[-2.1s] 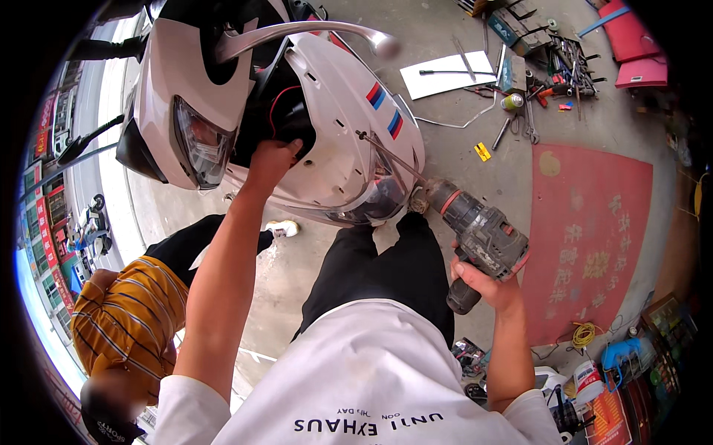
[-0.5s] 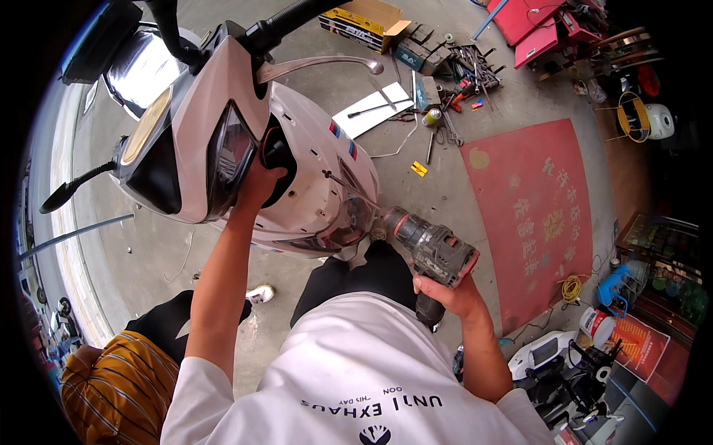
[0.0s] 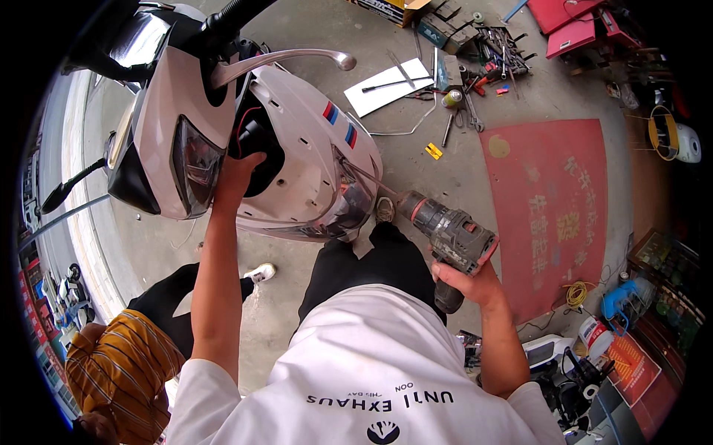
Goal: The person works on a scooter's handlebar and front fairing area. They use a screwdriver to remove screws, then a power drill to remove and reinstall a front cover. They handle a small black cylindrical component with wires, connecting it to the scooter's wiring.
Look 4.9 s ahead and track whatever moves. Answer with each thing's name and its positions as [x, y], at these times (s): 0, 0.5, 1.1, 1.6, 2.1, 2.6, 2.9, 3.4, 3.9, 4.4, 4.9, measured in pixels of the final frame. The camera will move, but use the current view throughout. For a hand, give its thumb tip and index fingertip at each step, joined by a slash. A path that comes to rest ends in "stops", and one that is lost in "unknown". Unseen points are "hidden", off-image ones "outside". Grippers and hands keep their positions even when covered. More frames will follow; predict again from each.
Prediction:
grey and red cordless drill: [455, 236] [437, 193] [394, 114] [312, 106] [285, 112] [290, 109] stops
black cylindrical horn with bracket and wires: [252, 145] [262, 215] [264, 277] [322, 294] [365, 221] [405, 155] [465, 102] [491, 116] [463, 126] [431, 76] [433, 76]
red hammer with orange handle: [479, 83] [479, 83] [479, 83] [479, 83] [479, 83] [479, 83] [479, 83] [479, 83] [478, 89] [510, 102] [478, 85]
left hand: [258, 154]/[236, 132] [253, 217]/[261, 209] [249, 283]/[268, 267] [337, 293]/[345, 285] [370, 286]/[378, 285] [408, 154]/[399, 156] [457, 102]/[443, 104] [498, 116]/[488, 126] [472, 123]/[463, 129] [438, 75]/[432, 80] [443, 75]/[435, 83]
right hand: [436, 270]/[436, 246] [430, 229]/[429, 210] [419, 127]/[412, 109] [317, 105]/[310, 102] [286, 123]/[284, 122] [412, 129]/[411, 144] [500, 112]/[493, 116] [510, 111]/[510, 118] [492, 88]/[489, 85] [521, 101]/[521, 100] [474, 87]/[478, 88]

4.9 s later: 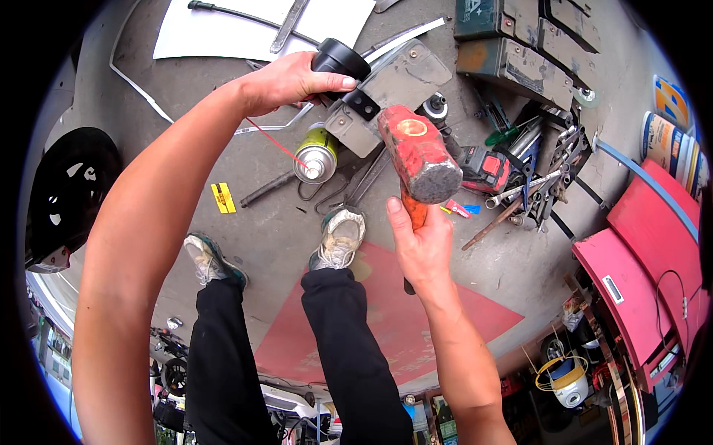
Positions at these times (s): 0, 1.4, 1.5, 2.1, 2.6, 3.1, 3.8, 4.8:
black cylindrical horn with bracket and wires: [340, 67] [352, 51] [360, 61] [360, 41] [285, 32] [104, 392] hidden hidden
red hammer with orange handle: [417, 189] [401, 166] [408, 178] [398, 144] [413, 196] [324, 401] hidden hidden
left hand: [356, 86]/[336, 84] [369, 75]/[331, 57] [378, 80]/[338, 62] [379, 66]/[334, 50] [301, 36]/[280, 51] [104, 413]/[116, 376] unknown
right hand: [388, 200]/[402, 202] [400, 189]/[409, 201] [413, 195]/[413, 210] [415, 168]/[414, 183] [421, 217]/[436, 222] [379, 327]/[387, 290] unknown

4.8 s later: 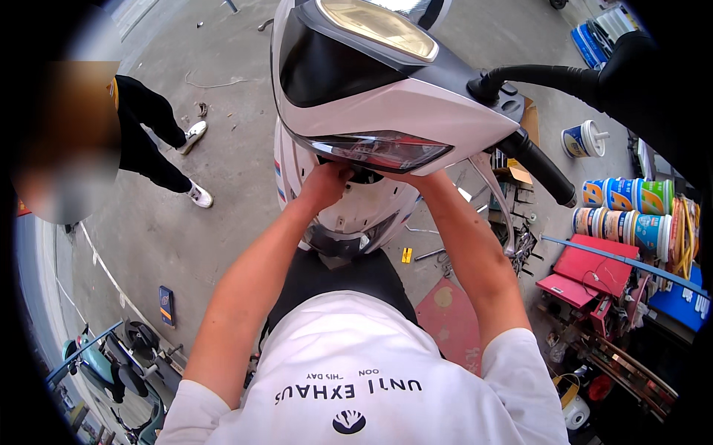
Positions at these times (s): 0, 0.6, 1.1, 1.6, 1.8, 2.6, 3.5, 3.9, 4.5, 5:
black cylindrical horn with bracket and wires: [364, 174] [360, 171] [360, 169] [362, 168] [359, 166] [360, 168] [365, 165] [376, 162] [355, 144] [328, 146]
left hand: [350, 176]/[352, 171] [338, 181]/[344, 178] [339, 188]/[338, 178] [343, 188]/[341, 182] [344, 188]/[341, 181] [342, 187]/[341, 180] [347, 186]/[348, 180] [355, 185]/[360, 184] [357, 167]/[334, 166] [329, 180]/[318, 182]
right hand: [368, 165]/[370, 136] [363, 173]/[367, 145] [368, 167]/[367, 142] [376, 171]/[374, 139] [366, 168]/[366, 139] [364, 171]/[369, 142] [372, 169]/[378, 139] [428, 291]/[437, 285] [401, 298]/[403, 296] [363, 326]/[361, 328]

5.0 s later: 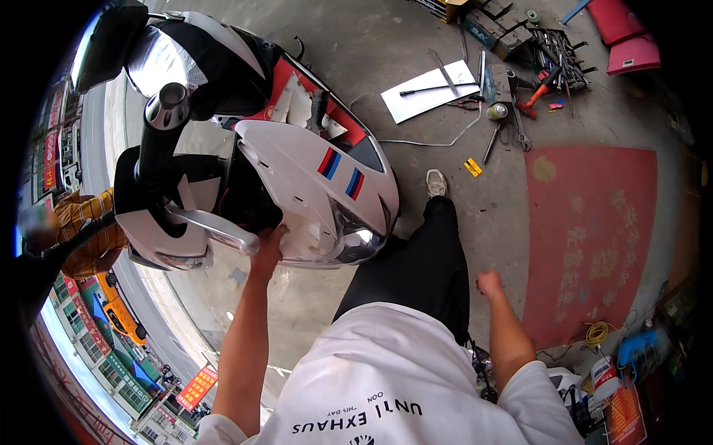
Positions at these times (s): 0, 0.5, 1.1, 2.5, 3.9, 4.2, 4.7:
grey and red cordless drill: [319, 115] [319, 115] [305, 118] [431, 311] [308, 329] [296, 330] [297, 324]
black cylindrical horn with bracket and wires: [258, 214] hidden hidden [252, 197] [263, 182] [277, 179] [284, 183]
left hand: [283, 229]/[285, 234] [286, 244]/[286, 245] [282, 273]/[283, 265] [271, 213]/[270, 214] [280, 199]/[270, 185] [288, 194]/[279, 183] [292, 193]/[277, 182]
right hand: [478, 273]/[477, 276] [412, 156]/[414, 156] [306, 125]/[306, 120] [426, 315]/[433, 293] [344, 314]/[345, 302] [344, 320]/[339, 303] [343, 320]/[340, 301]

